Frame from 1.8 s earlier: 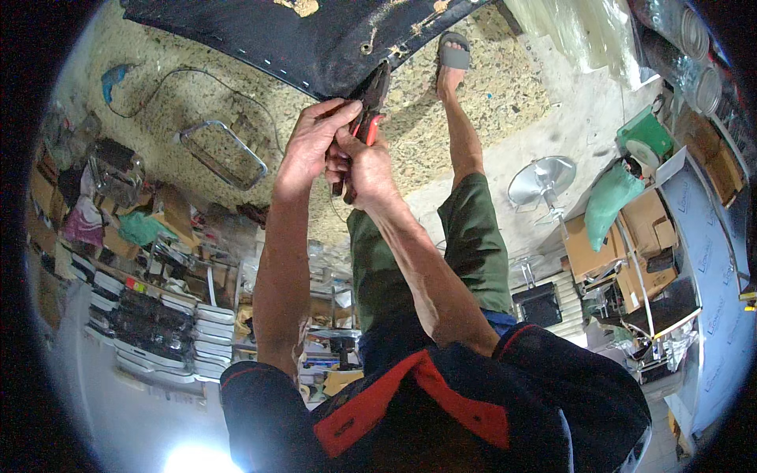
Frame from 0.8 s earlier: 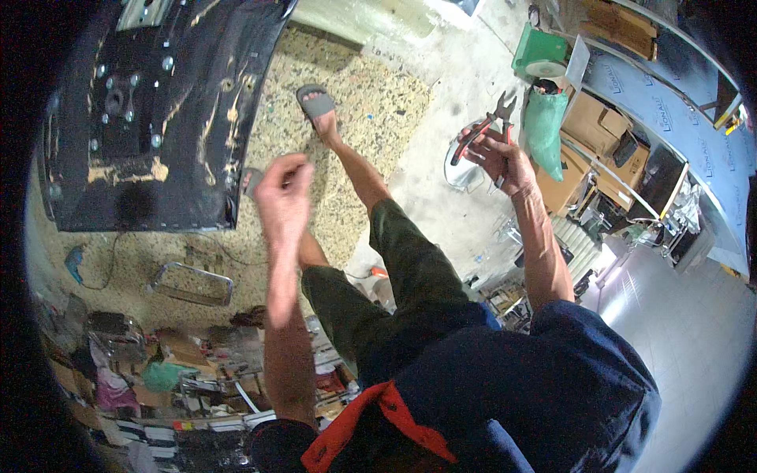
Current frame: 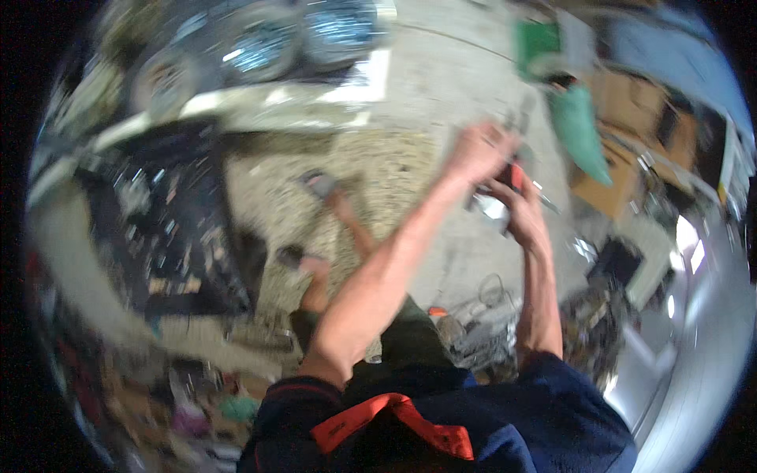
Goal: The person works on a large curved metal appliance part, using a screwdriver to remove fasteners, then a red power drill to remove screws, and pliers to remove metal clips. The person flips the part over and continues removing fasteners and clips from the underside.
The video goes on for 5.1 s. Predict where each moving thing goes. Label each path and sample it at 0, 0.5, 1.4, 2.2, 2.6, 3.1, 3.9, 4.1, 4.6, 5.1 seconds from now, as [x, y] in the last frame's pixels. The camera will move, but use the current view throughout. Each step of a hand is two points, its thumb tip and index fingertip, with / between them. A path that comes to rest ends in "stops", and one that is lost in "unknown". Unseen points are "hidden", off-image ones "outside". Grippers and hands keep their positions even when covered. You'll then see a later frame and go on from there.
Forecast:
red and black handled pliers: [513, 160] [334, 257] [271, 317] [243, 293] [249, 284] [246, 282] [249, 282] [247, 285] [242, 278] [249, 278]
long thin metal screw: hidden [193, 58] hidden hidden [238, 284] hidden hidden hidden hidden hidden
left hand: [514, 139]/[502, 145] [324, 243]/[330, 238] [271, 303]/[273, 303] [241, 282]/[241, 283] [244, 277]/[243, 279] [242, 277]/[238, 275] [242, 274]/[242, 276] [241, 278]/[242, 279] [247, 276]/[249, 279] [254, 276]/[251, 276]
right hand: [492, 182]/[488, 172] [216, 99]/[221, 90] unknown

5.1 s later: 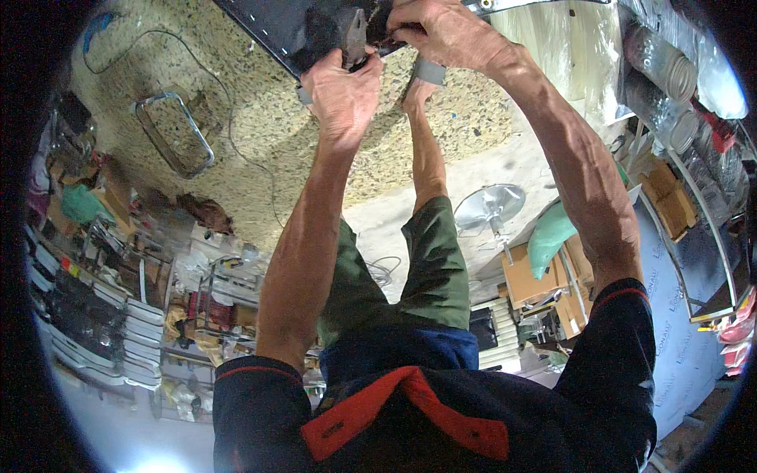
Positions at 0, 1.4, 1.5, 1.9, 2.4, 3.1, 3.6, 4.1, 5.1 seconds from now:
red and black handled pliers: [354, 53] [359, 60] [360, 60] [362, 59] [341, 58] [334, 62] [325, 64] [323, 64] [324, 77]
long thin metal screw: hidden hidden hidden hidden [403, 45] [384, 71] hidden hidden [547, 68]
left hand: [367, 60]/[361, 54] [383, 54]/[365, 55] [384, 52]/[365, 54] [382, 58]/[364, 57] [360, 56]/[352, 55] [353, 60]/[351, 56] [348, 61]/[348, 57] [348, 62]/[347, 57] [332, 51]/[332, 51]
right hand: [399, 33]/[393, 30] [389, 39]/[392, 32] [392, 39]/[396, 33] [389, 46]/[386, 38] [415, 53]/[406, 50] [380, 80]/[386, 75] [375, 66]/[370, 53] [380, 59]/[380, 50] [532, 61]/[531, 52]

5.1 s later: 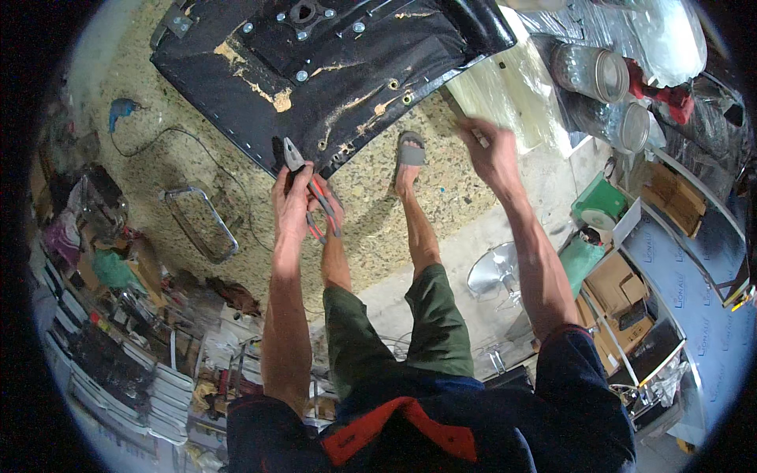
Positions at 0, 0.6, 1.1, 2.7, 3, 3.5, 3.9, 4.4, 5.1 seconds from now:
red and black handled pliers: [309, 184] [372, 214] [362, 204] [342, 209] [343, 203] [379, 186] [345, 203] [337, 201] [364, 198]
long thin metal screw: [478, 135] hidden hidden hidden [366, 42] [366, 42] [366, 42] [366, 42] hidden
brass threaded insert: [335, 158] [335, 158] [335, 158] [342, 160] [341, 157] [346, 155] [345, 154] [339, 157] [348, 149]
left hand: [310, 165]/[312, 162] [361, 191]/[376, 194] [351, 176]/[371, 179] [330, 181]/[352, 187] [333, 178]/[354, 184] [362, 165]/[381, 163] [339, 179]/[359, 188] [333, 174]/[351, 177] [347, 178]/[354, 182]
right hand: [466, 133]/[465, 123] [374, 247]/[372, 246] [371, 221]/[365, 223] [332, 231]/[336, 230] [332, 229]/[336, 226] [382, 207]/[386, 211] [333, 232]/[335, 227] [319, 215]/[319, 219] [361, 225]/[357, 220]

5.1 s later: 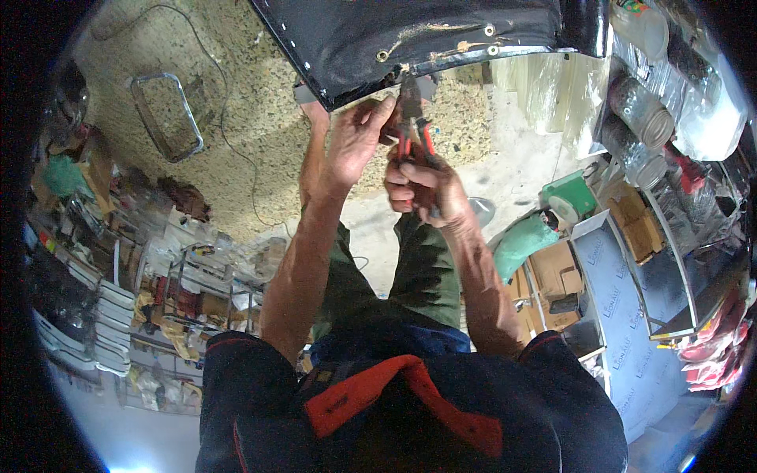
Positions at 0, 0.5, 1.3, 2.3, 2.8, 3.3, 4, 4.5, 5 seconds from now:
red and black handled pliers: [413, 134] [552, 234] [512, 187] [402, 102] [405, 90] [407, 87] [400, 89] stops
brass threaded insert: [403, 71] [379, 67] hidden hidden hidden hidden hidden hidden hidden
left hand: [394, 103]/[394, 109] [375, 63]/[368, 59] [433, 114]/[435, 104] [401, 94]/[402, 93] [414, 82]/[421, 94] [422, 85]/[442, 91] [432, 91]/[431, 101] [431, 90]/[427, 107] [430, 95]/[424, 110]
right hand: [404, 163]/[395, 155] [562, 239]/[556, 223] [504, 212]/[499, 181] [422, 135]/[394, 118] [426, 119]/[396, 100] [421, 125]/[404, 119] [407, 132]/[402, 136] [408, 137]/[399, 138] [409, 140]/[399, 144]

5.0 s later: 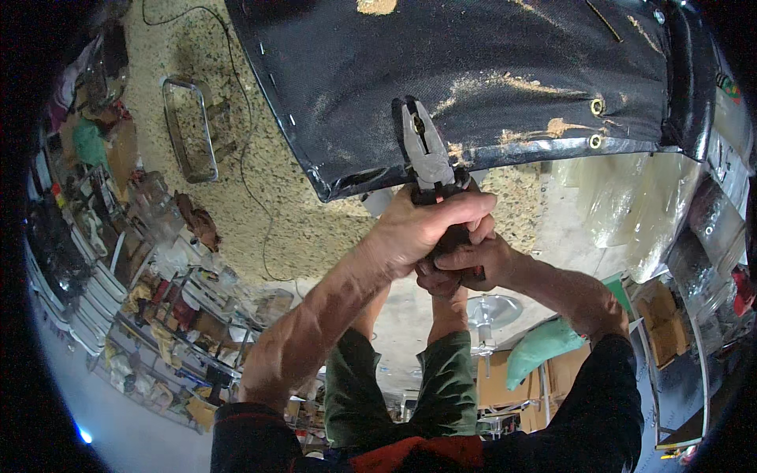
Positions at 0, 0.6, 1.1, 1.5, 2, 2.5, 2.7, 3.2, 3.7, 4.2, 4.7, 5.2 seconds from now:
red and black handled pliers: [438, 187] [429, 227] [423, 238] [434, 265] [459, 277] [466, 290] [423, 278] [398, 235] [324, 154] [306, 113] stops
long thin metal screw: [604, 21] [604, 21] [604, 21] [604, 21] hidden hidden hidden hidden [611, 25] [531, 68] [426, 139] [421, 130]
left hand: [489, 201]/[475, 224] [457, 233]/[455, 235] [423, 220]/[432, 225] [402, 204]/[398, 196] [405, 138]/[425, 129] [588, 442]/[609, 438] [434, 243]/[413, 206] [396, 206]/[390, 164] [355, 127]/[349, 101] [334, 91]/[329, 69] [341, 99]/[334, 77] [343, 98]/[331, 76]
right hand: [441, 261]/[426, 261] [406, 274]/[406, 274] [408, 305]/[392, 264] [417, 327]/[403, 288] [421, 333]/[407, 327] [431, 352]/[420, 334] [394, 338]/[380, 325] [363, 297]/[350, 285] [622, 37]/[628, 36] [588, 55]/[589, 43] [427, 171]/[439, 163] [419, 153]/[431, 146]

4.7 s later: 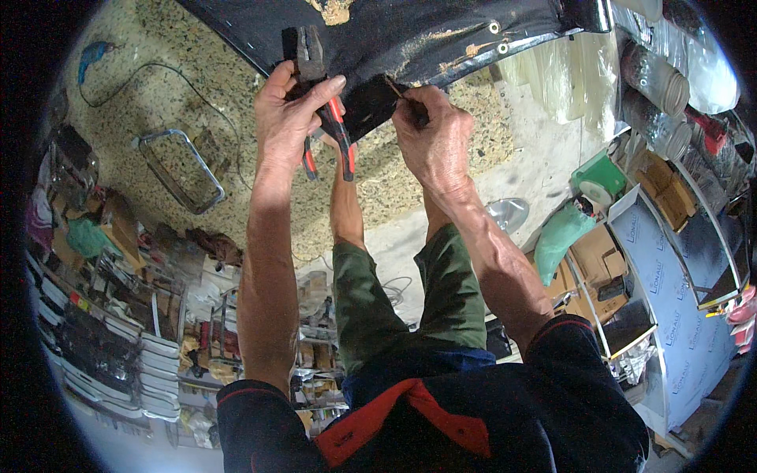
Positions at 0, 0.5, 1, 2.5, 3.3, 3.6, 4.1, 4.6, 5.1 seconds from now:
red and black handled pliers: [322, 101] [320, 101] [326, 99] [320, 99] [320, 100] [319, 99] [317, 101] [314, 99] [402, 151]
long thin metal screw: [395, 88] [389, 84] [385, 89] [393, 85] [406, 84] [395, 69] hidden hidden hidden
left hand: [339, 83]/[325, 72] [340, 82]/[323, 72] [343, 84]/[326, 67] [342, 86]/[326, 76] [342, 87]/[327, 75] [340, 85]/[328, 74] [333, 85]/[323, 74] [328, 83]/[318, 69] [403, 125]/[409, 128]
right hand: [404, 105]/[408, 98] [395, 97]/[400, 91] [387, 99]/[389, 94] [396, 91]/[397, 98] [416, 96]/[417, 79] [402, 81]/[402, 69] [619, 230]/[617, 225] [487, 6]/outside [403, 203]/[394, 190]

